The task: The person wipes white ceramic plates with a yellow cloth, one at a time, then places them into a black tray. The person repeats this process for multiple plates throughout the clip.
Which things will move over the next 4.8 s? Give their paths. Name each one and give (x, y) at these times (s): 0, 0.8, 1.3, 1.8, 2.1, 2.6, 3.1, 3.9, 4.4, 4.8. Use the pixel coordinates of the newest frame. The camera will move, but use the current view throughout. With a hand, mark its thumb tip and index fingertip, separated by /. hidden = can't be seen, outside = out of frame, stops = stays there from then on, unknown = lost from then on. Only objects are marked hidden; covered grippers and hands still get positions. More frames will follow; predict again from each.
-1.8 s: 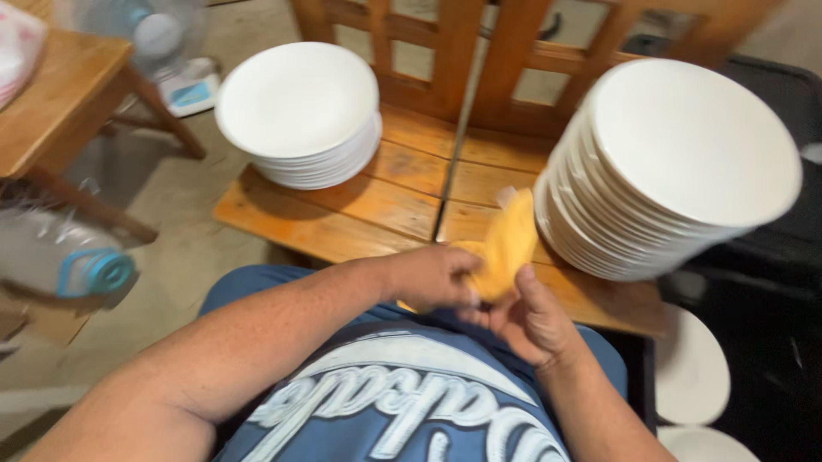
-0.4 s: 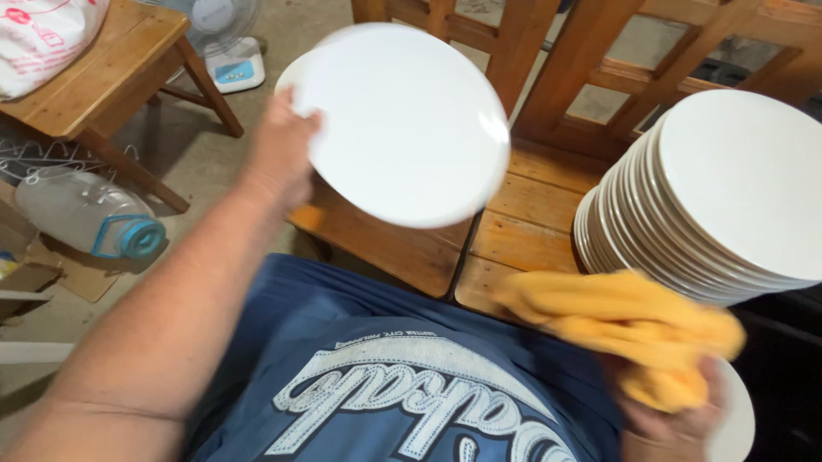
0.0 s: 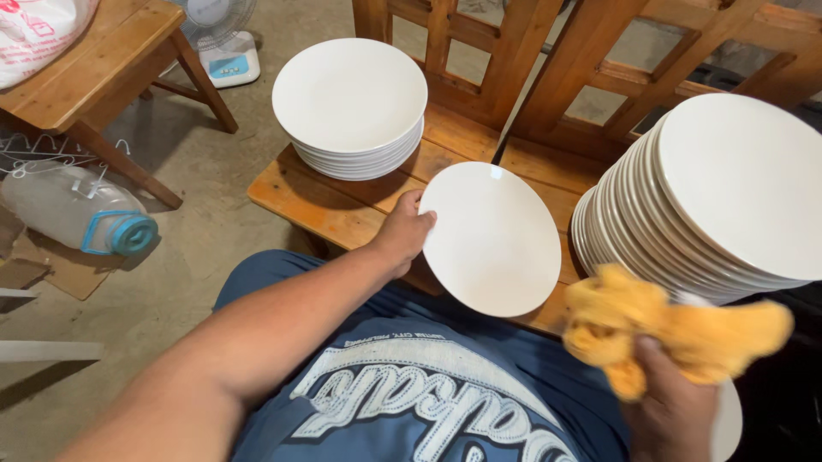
yellow cloth: (661, 331) (511, 245) (506, 195) (469, 286) (500, 243) (453, 211) (521, 203) (521, 205) (460, 218) (540, 285)
left hand: (435, 211)/(432, 193) (440, 257)/(428, 188) (436, 288)/(438, 196) (436, 289)/(438, 192) (432, 285)/(434, 191) (435, 288)/(430, 191) (438, 283)/(439, 206) (439, 287)/(438, 198) (434, 286)/(433, 193) (439, 291)/(447, 220)
right hand: (647, 339)/(659, 304) (477, 275)/(503, 244) (473, 202)/(509, 176) (475, 314)/(462, 274) (483, 269)/(514, 236) (436, 250)/(427, 213) (495, 219)/(517, 193) (489, 223)/(520, 196) (439, 265)/(454, 233) (530, 312)/(549, 291)

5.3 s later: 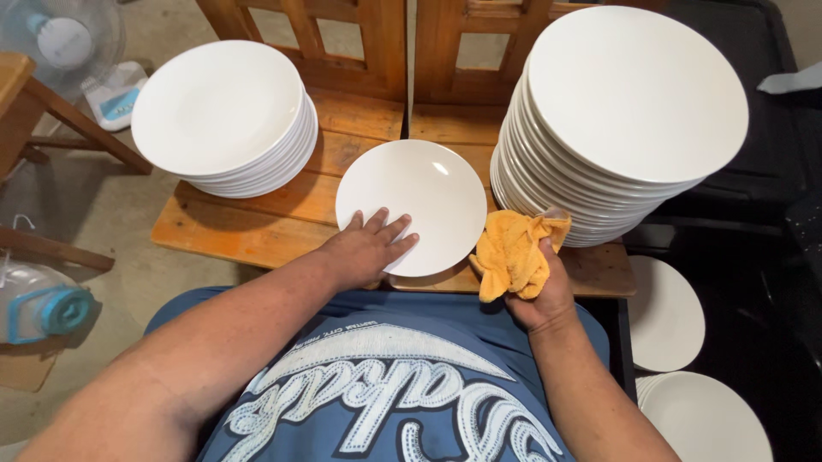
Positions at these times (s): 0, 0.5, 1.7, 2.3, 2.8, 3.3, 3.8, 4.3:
yellow cloth: (516, 252) (523, 238) (471, 252) (394, 159) (469, 244) (364, 189) (444, 200) (464, 202)
white ceramic plate: (411, 208) (413, 162) (403, 231) (407, 251) (388, 230) (397, 238) (380, 230) (379, 223)
left hand: (384, 271)/(416, 233) (392, 205)/(400, 188) (376, 249)/(390, 221) (388, 284)/(404, 249) (353, 257)/(375, 222) (330, 211)/(363, 203) (305, 214)/(346, 198) (338, 301)/(335, 271)
right hand: (547, 234)/(514, 219) (532, 233)/(513, 215) (462, 273)/(465, 239) (393, 185)/(397, 135) (466, 242)/(462, 244) (346, 258)/(348, 204) (456, 235)/(468, 194) (481, 217)/(473, 202)

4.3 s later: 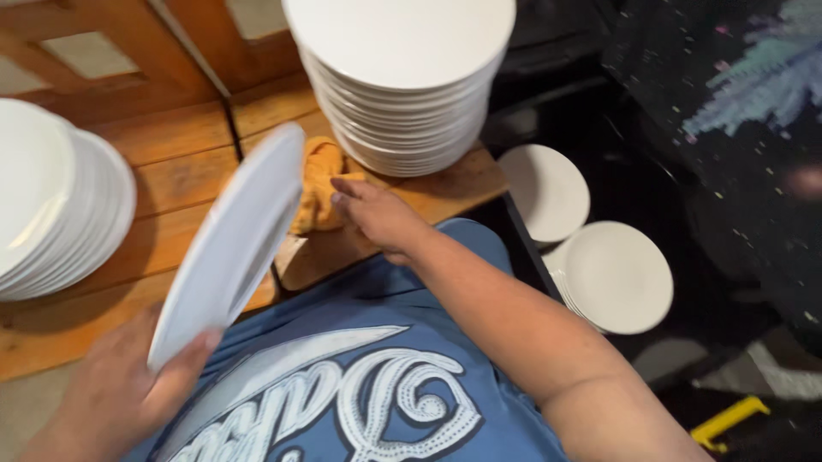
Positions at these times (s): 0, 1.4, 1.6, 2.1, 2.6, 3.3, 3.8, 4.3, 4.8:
yellow cloth: (322, 186) (307, 178) (307, 178) (307, 178) (307, 178) (289, 204) (253, 242) (193, 178) (287, 244)
white ceramic plate: (231, 244) (595, 187) (571, 188) (565, 191) (551, 200) (542, 192) stops
left hand: (214, 341)/(202, 312) (365, 270)/(392, 205) (366, 270)/(392, 204) (366, 273)/(390, 209) (364, 273)/(389, 210) (316, 255)/(319, 215) (254, 294)/(238, 238) (90, 228)/(80, 193) (195, 288)/(193, 264)
right hand: (337, 194)/(334, 183) (613, 235)/(618, 225) (591, 233)/(596, 222) (578, 234)/(586, 228) (551, 246)/(560, 239) (376, 232)/(359, 200) (286, 268)/(277, 247) (249, 155)/(225, 140) (289, 194)/(277, 184)

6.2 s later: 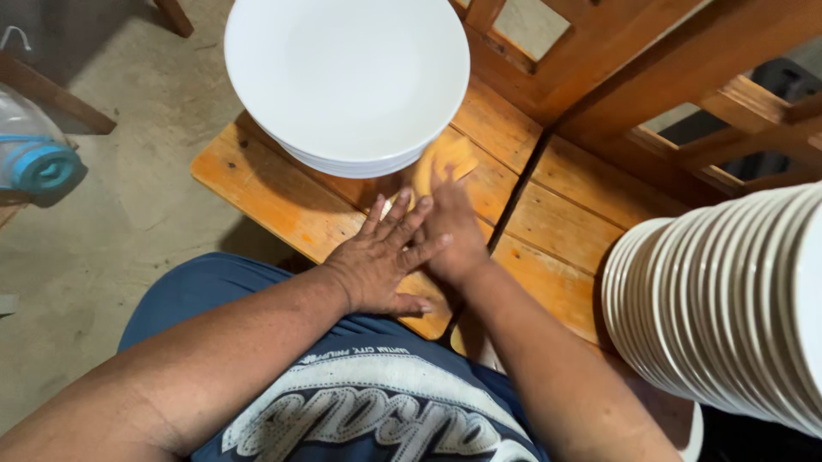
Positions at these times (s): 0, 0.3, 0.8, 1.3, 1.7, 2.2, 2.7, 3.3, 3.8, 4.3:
yellow cloth: (439, 164) (454, 269) (565, 261) (556, 247) (520, 324) (547, 395) (515, 374) (528, 404) (561, 441) outside
left hand: (428, 311)/(450, 231) (430, 315)/(452, 231) (432, 314)/(451, 246) (432, 313)/(450, 247) (431, 309)/(447, 249) (496, 385)/(519, 314) (457, 312)/(476, 287) (434, 294)/(450, 272) (539, 454)/(554, 382) outside/(578, 422)
right hand: (415, 226)/(407, 185) (438, 329)/(429, 295) (518, 294)/(534, 256) (512, 282)/(530, 248) (494, 366)/(496, 335) (563, 434)/(540, 385) (582, 420)/(566, 374) (618, 443)/(583, 387) outside/(597, 398) (573, 459)/(610, 405)

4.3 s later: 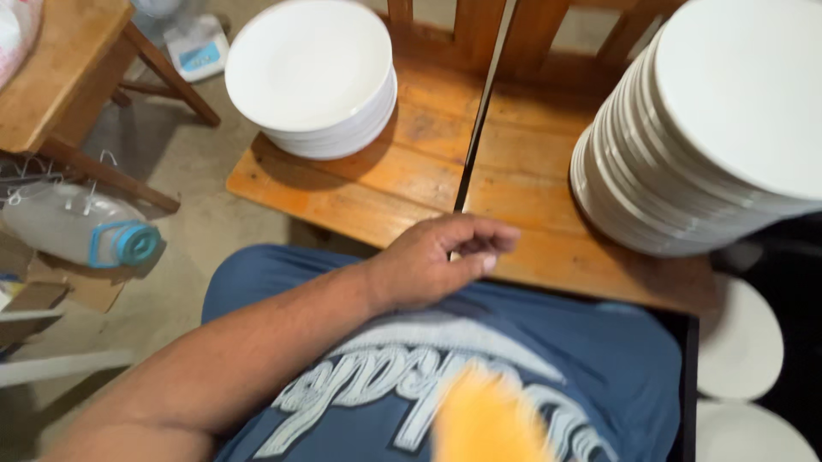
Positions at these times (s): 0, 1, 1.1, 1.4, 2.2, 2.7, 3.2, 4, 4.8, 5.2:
yellow cloth: (488, 417) (540, 240) (517, 245) (514, 263) (517, 266) (566, 262) (596, 267) (483, 200) (431, 175) (501, 211)
white ceramic plate: (308, 64) (308, 64) (308, 64) (314, 64) (294, 67) (353, 90) (458, 184) (458, 181) stops
left hand: (490, 265)/(511, 238) (353, 181)/(357, 159) (320, 162)/(314, 136) (274, 100)/(221, 85) (244, 97)/(235, 71) (283, 110)/(278, 65) (406, 182)/(407, 152) (416, 230)/(396, 152) (419, 242)/(392, 146) (417, 245)/(398, 149)
right hand: (527, 278)/(544, 230) (536, 262)/(514, 234) (542, 262)/(524, 229) (534, 270)/(526, 235) (539, 272)/(533, 236) (604, 238)/(578, 223) (631, 234)/(633, 209) (465, 248)/(464, 201) (404, 210)/(413, 181) (503, 248)/(498, 219)

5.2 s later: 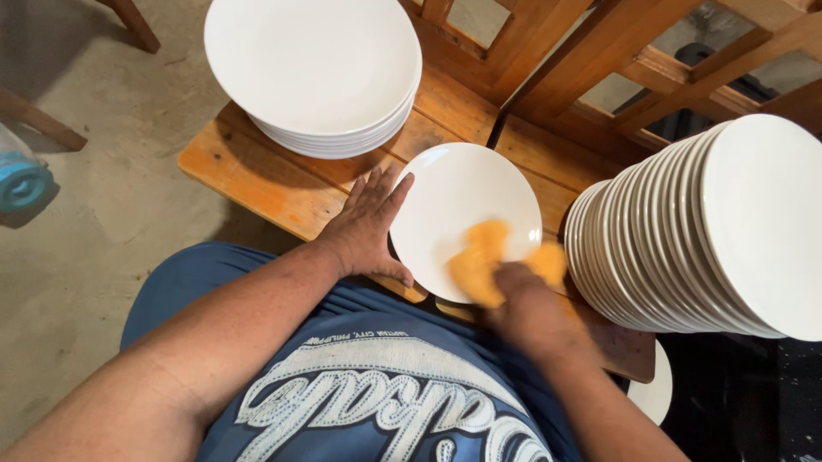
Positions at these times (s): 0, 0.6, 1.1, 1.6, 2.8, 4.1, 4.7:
yellow cloth: (498, 263) (515, 190) (439, 230) (539, 295) (558, 299) (474, 314) (539, 296)
white ceramic plate: (464, 222) (462, 224) (467, 226) (477, 235) (546, 324) (449, 260) (498, 260)
left hand: (410, 287)/(410, 177) (410, 289)/(409, 180) (411, 285)/(404, 177) (436, 331)/(475, 266) (503, 338)/(522, 312) (380, 235)/(421, 222) (444, 327)/(453, 284)
right hand: (494, 303)/(493, 270) (476, 209)/(502, 177) (404, 272)/(412, 241) (523, 324)/(530, 298) (516, 336)/(568, 296) (474, 381)/(465, 358) (533, 302)/(553, 266)

